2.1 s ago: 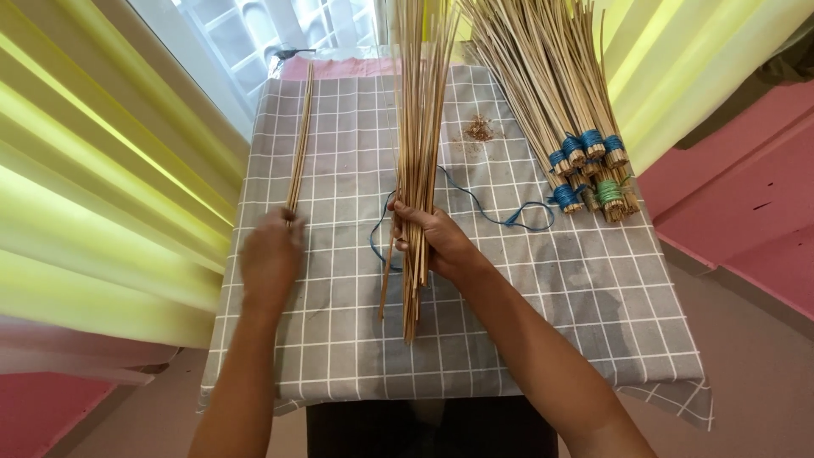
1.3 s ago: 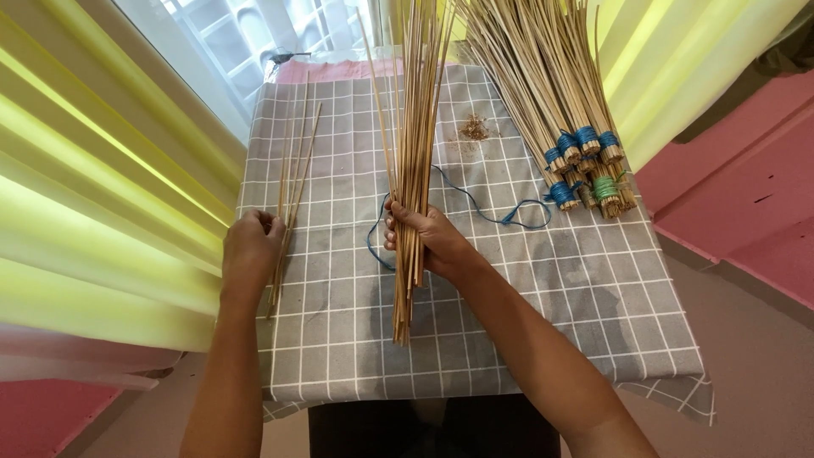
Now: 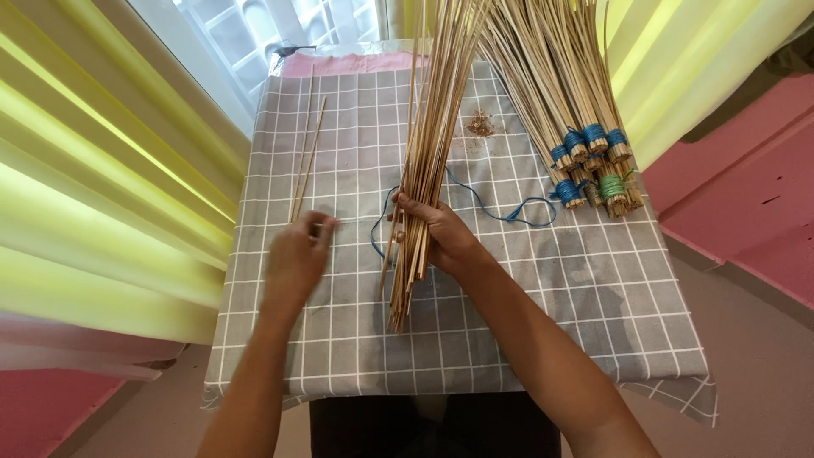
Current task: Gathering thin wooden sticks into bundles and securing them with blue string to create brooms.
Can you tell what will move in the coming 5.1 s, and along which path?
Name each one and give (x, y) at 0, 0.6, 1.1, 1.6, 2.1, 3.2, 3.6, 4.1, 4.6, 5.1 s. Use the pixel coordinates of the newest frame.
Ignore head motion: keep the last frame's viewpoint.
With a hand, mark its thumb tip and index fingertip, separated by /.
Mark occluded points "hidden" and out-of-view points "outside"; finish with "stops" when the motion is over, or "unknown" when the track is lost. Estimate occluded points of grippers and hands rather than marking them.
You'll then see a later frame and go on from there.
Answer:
bundle of thin wooden sticks: (430, 134) (430, 135) (432, 138) (430, 138) (459, 116) (434, 122) (451, 122) (460, 124) (457, 107) (478, 126)
few loose thin wooden sticks: (298, 201) (349, 217) (396, 231) hidden hidden hidden hidden hidden hidden hidden
left hand: (335, 221)/(330, 228) (303, 217)/(299, 221) (394, 234)/(390, 234) (384, 302)/(381, 286) (337, 289)/(320, 264) (506, 175)/(464, 208) (499, 232)/(487, 201) (505, 219)/(496, 218) (497, 183)/(476, 213) (506, 209)/(482, 213)
right hand: (398, 193)/(390, 196) (402, 192)/(389, 191) (403, 191)/(394, 197) (411, 190)/(405, 191) (440, 172)/(429, 172) (412, 245)/(418, 258) (419, 268)/(420, 233) (409, 258)/(417, 279) (415, 257)/(419, 263) (414, 251)/(419, 262)

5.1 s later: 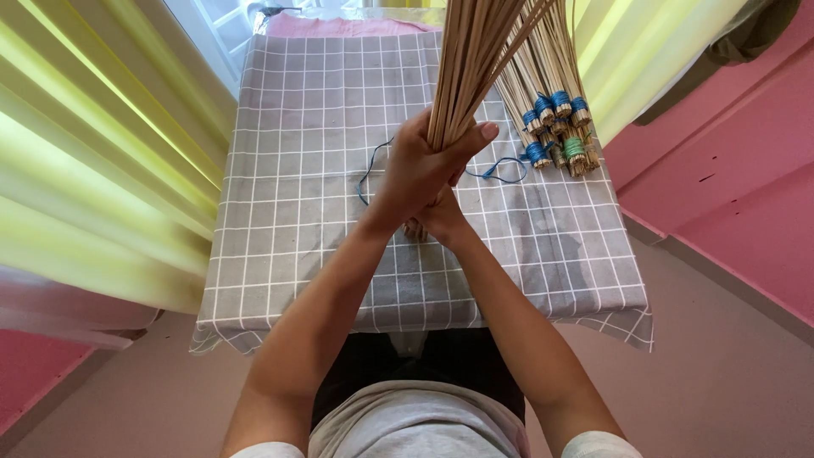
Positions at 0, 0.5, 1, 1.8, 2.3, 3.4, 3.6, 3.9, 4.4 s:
bundle of thin wooden sticks: (467, 70) (438, 70) (461, 69) (443, 66) (341, 52) (281, 71) (188, 109) (173, 134) (147, 189)
left hand: (492, 131)/(471, 140) (479, 143)/(454, 166) (485, 141)/(461, 164) (475, 141)/(446, 166) (409, 113)/(396, 155) (399, 156)/(388, 194) (353, 174)/(339, 205) (327, 192)/(319, 246) (332, 231)/(320, 278)
right hand: (401, 197)/(405, 207) (390, 226)/(381, 215) (394, 200)/(410, 217) (390, 203)/(400, 219) (382, 221)/(389, 223) (379, 262)/(390, 218) (378, 289)/(386, 262) (379, 308)/(388, 290) (368, 344)/(388, 272)

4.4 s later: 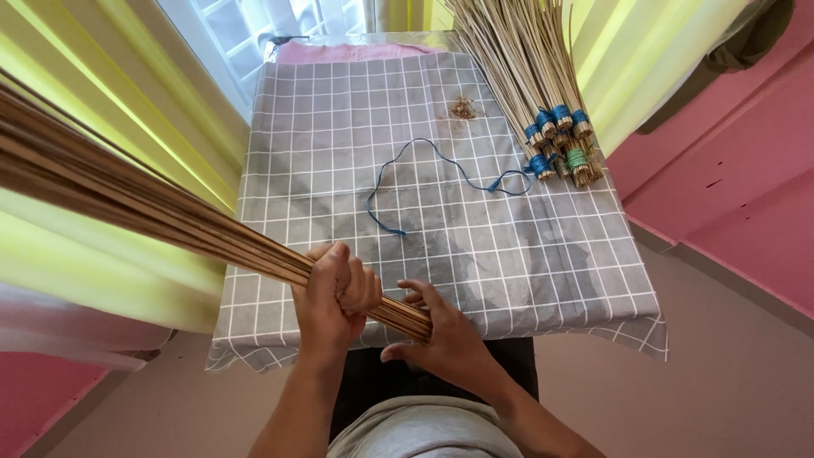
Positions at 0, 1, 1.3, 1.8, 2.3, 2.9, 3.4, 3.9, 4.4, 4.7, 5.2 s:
bundle of thin wooden sticks: (172, 214) (332, 131) (265, 185) (230, 234) (191, 268) (193, 303) (229, 304) (228, 307) (221, 302) (214, 296) (209, 289)
blue string: (445, 158) (445, 158) (445, 158) (445, 158) (445, 158) (434, 150) (429, 216) (415, 250) (498, 242) (455, 268) (421, 254)
left hand: (347, 249)/(336, 295) (422, 256)/(373, 167) (429, 256)/(432, 251) (407, 275)/(401, 275) (351, 246)/(343, 250) (335, 260)/(328, 258) (422, 295)/(390, 282) (429, 275)/(393, 277) (431, 251)/(390, 267) (416, 250)/(380, 248) (415, 275)/(400, 263)
right hand: (382, 360)/(399, 287) (427, 260)/(449, 265) (427, 295)/(447, 297) (410, 307)/(436, 303) (485, 176)/(488, 175) (378, 196)/(364, 202) (398, 218)/(384, 219) (416, 230)/(407, 232) (414, 241)/(409, 232) (422, 258)/(416, 252) (440, 250)/(432, 256)

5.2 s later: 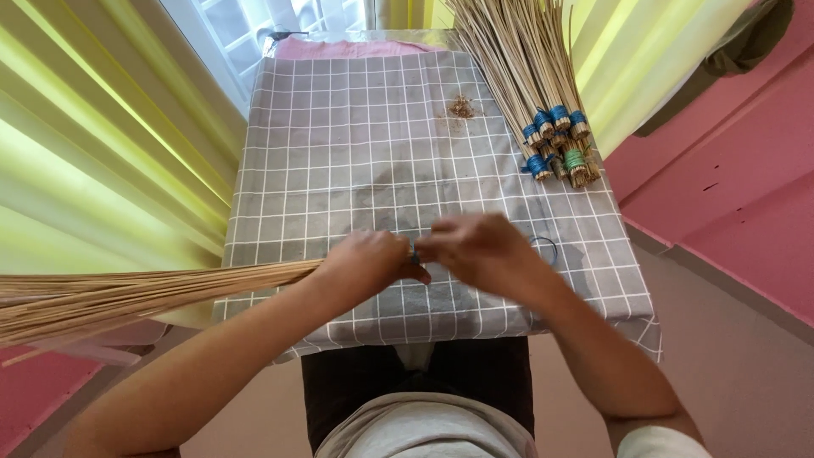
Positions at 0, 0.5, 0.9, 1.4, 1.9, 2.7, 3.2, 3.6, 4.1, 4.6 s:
bundle of thin wooden sticks: (203, 285) (233, 302) (202, 282) (238, 308) (210, 295) (215, 301) (254, 323) (217, 303) (248, 328) (235, 333)
blue string: (415, 253) (424, 238) (417, 247) (433, 249) (423, 254) (415, 239) (445, 273) (411, 239) (441, 270) (423, 243)
left hand: (410, 275)/(396, 262) (451, 270)/(408, 263) (425, 264)/(394, 250) (458, 282)/(421, 276) (432, 270)/(401, 258) (437, 262)/(394, 250) (470, 302)/(428, 288) (431, 259)/(393, 246) (460, 296)/(427, 292) (446, 258)/(410, 269)
right hand: (435, 250)/(427, 256) (431, 256)/(432, 253) (442, 265)/(434, 263) (437, 253)/(434, 233) (442, 277)/(436, 275) (453, 280)/(445, 271) (439, 246)/(435, 246) (444, 278)/(439, 269) (438, 249)/(435, 247) (446, 278)/(438, 272)

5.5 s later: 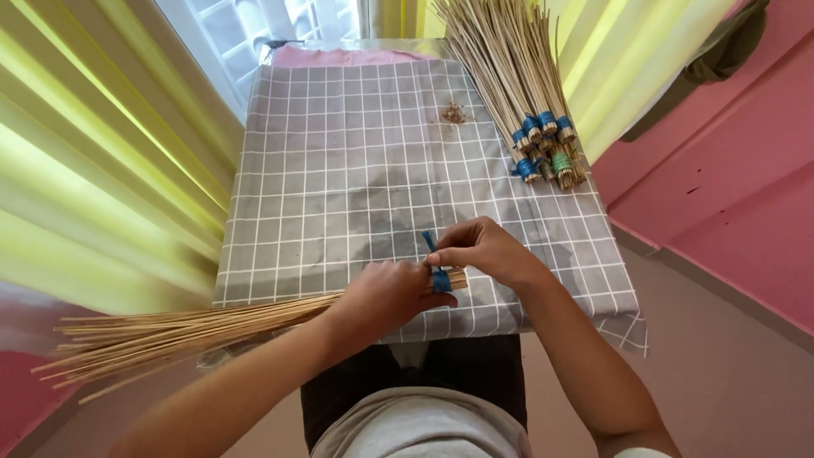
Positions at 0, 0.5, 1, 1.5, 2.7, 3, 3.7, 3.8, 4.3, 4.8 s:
bundle of thin wooden sticks: (248, 321) (235, 289) (250, 266) (236, 275) (216, 298) (236, 310) (220, 295) (231, 302) (242, 314) (236, 309)
blue string: (440, 280) (440, 276) (447, 269) (427, 247) (422, 255) (436, 273) (426, 246) (435, 266) (420, 237) (439, 265)
left hand: (451, 302)/(423, 284) (428, 283)/(408, 276) (433, 270)/(419, 266) (413, 258)/(403, 256) (420, 266)/(397, 261) (441, 291)/(415, 279) (428, 264)/(402, 257) (437, 281)/(414, 277) (443, 254)/(414, 251) (443, 280)/(415, 276)
right hand: (429, 262)/(428, 258) (436, 257)/(436, 249) (446, 267)/(436, 259) (487, 229)/(446, 241) (446, 275)/(438, 273) (438, 256)/(436, 252) (455, 283)/(449, 280) (462, 254)/(451, 259) (442, 266)/(435, 259) (455, 248)/(449, 254)

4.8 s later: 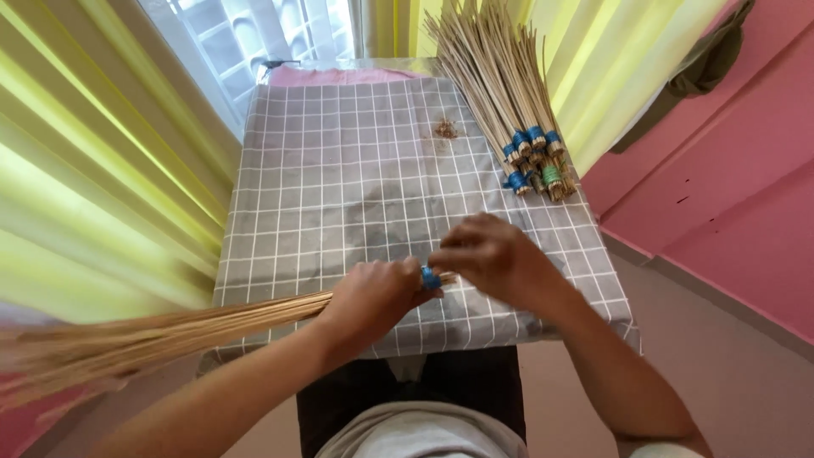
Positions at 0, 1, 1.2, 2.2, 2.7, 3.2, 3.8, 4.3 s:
bundle of thin wooden sticks: (229, 323) (267, 249) (324, 227) (379, 240) (406, 217) (405, 200) (404, 193) (423, 207)
blue string: (430, 276) (438, 345) (438, 378) (436, 421) (434, 403) (430, 377) hidden hidden
left hand: (434, 291)/(408, 287) (428, 326)/(418, 324) (445, 341)/(451, 331) (459, 376)/(443, 373) (468, 342)/(483, 357) (441, 333)/(475, 317) (250, 224)/(252, 207) (242, 260)/(228, 240)
right hand: (446, 259)/(439, 265) (432, 330)/(430, 325) (432, 365)/(413, 356) (438, 421)/(405, 420) (434, 394)/(406, 397) (438, 368)/(447, 376) (466, 281)/(459, 274) (477, 269)/(493, 285)

